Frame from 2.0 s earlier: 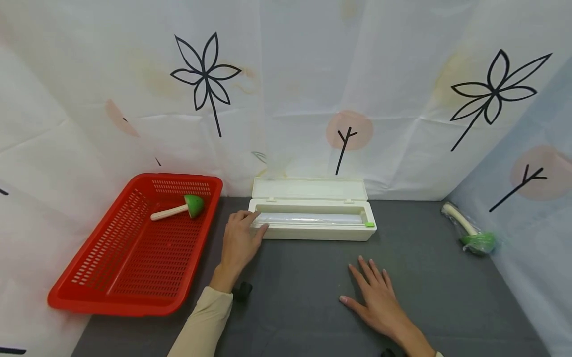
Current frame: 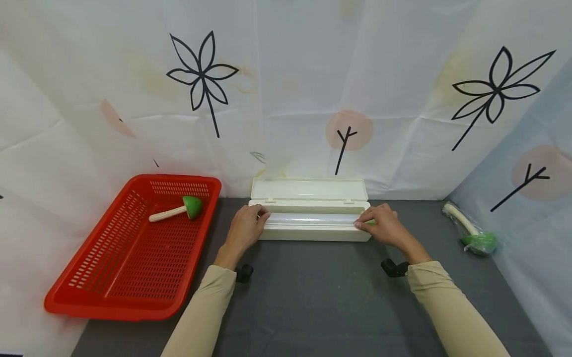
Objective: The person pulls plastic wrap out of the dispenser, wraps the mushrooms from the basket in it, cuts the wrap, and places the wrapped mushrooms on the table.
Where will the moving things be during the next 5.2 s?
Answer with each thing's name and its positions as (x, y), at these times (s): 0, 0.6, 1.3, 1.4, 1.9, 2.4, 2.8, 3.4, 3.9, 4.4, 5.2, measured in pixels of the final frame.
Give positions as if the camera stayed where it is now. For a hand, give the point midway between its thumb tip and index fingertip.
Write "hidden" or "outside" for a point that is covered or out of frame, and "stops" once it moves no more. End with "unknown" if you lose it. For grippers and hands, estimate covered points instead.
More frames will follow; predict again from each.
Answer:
small green sliding cutter: (371, 223) (371, 223) (371, 223) (371, 223) (371, 223) (371, 223) (371, 223) (371, 223) (371, 223) (371, 225) (358, 224)
left hand: (267, 216) (268, 219) (267, 213) (267, 213) (263, 212) (285, 221) (323, 226) (349, 222) (362, 224) (372, 226) (362, 223)
right hand: (356, 227) (356, 221) (360, 214) (360, 214) (371, 220) (374, 224) (368, 224) (369, 224) (372, 227) (381, 232) (375, 228)

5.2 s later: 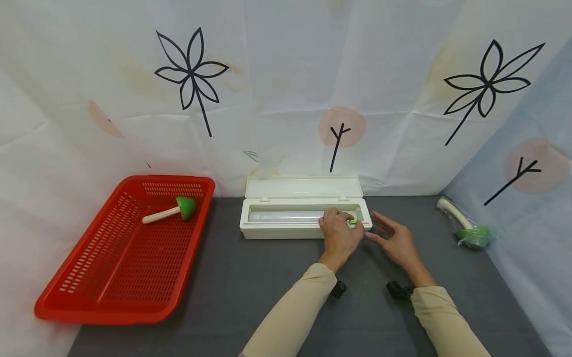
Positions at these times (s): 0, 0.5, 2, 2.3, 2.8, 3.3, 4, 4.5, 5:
small green sliding cutter: (353, 221) (349, 222) (307, 223) (303, 222) (280, 222) (273, 221) (268, 221) (244, 223) (244, 223)
left hand: (357, 221) (352, 221) (308, 223) (303, 222) (279, 222) (260, 218) (255, 219) (244, 220) (242, 219)

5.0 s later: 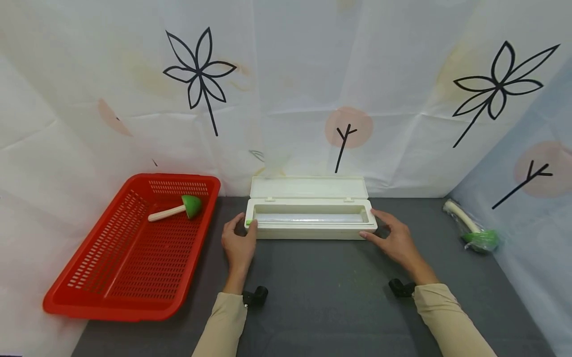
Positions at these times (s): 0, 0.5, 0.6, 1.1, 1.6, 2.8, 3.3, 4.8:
clear plastic wrap sheet: hidden hidden hidden hidden (314, 210) (314, 195) (314, 193) (320, 183)
left hand: (247, 218) (269, 218) (270, 219) (270, 218) (268, 204) (262, 182) (262, 174) (243, 156)
right hand: (368, 223) (357, 215) (354, 216) (352, 217) (360, 210) (370, 186) (376, 180) (420, 158)

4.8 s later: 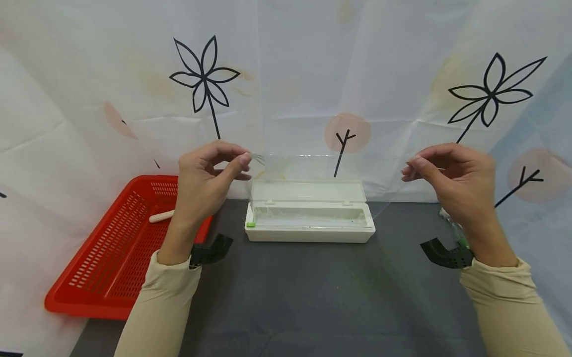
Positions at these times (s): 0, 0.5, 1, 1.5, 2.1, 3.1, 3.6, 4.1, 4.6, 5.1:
clear plastic wrap sheet: (320, 184) (317, 214) (320, 252) (315, 279) (312, 292) (308, 301) (312, 293) stops
left hand: (247, 158) (246, 201) (252, 250) (254, 290) (251, 353) (267, 295) (269, 286) (270, 284) (268, 283) (258, 262)
right hand: (415, 162) (422, 204) (407, 247) (383, 291) (373, 347) (351, 287) (357, 274) (353, 292) (355, 297) unknown

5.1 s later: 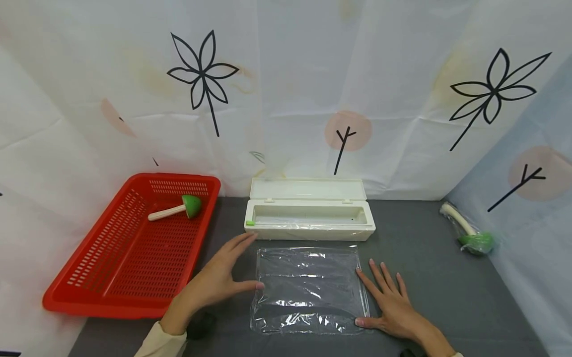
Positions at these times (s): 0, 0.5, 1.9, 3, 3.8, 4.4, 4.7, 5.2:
green-capped toy mushroom: (179, 208) (179, 208) (180, 208) (180, 201) (211, 211) (282, 246) (305, 257) (324, 269)
left hand: (258, 261) (194, 206) (168, 209) (164, 205) (194, 217) (267, 251) (292, 260) (314, 271)

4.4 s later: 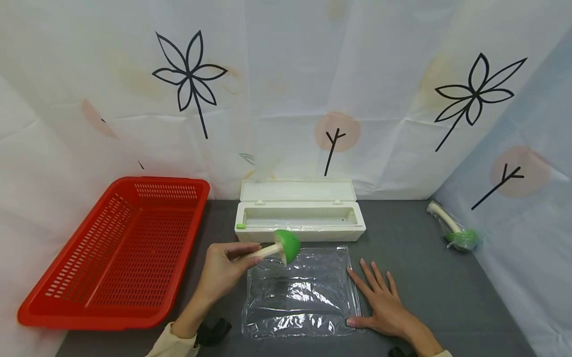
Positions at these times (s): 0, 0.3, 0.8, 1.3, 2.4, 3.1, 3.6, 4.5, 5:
green-capped toy mushroom: (273, 249) (297, 259) (316, 271) (316, 276) (314, 274) (312, 274) (312, 274) (310, 263) (310, 261)
clear plastic wrap sheet: (300, 292) (300, 292) (300, 292) (300, 292) (300, 292) (300, 292) (303, 290) (301, 265) (300, 262)
left hand: (259, 254) (284, 263) (306, 273) (307, 278) (304, 275) (268, 307) (252, 337) (247, 249) (248, 243)

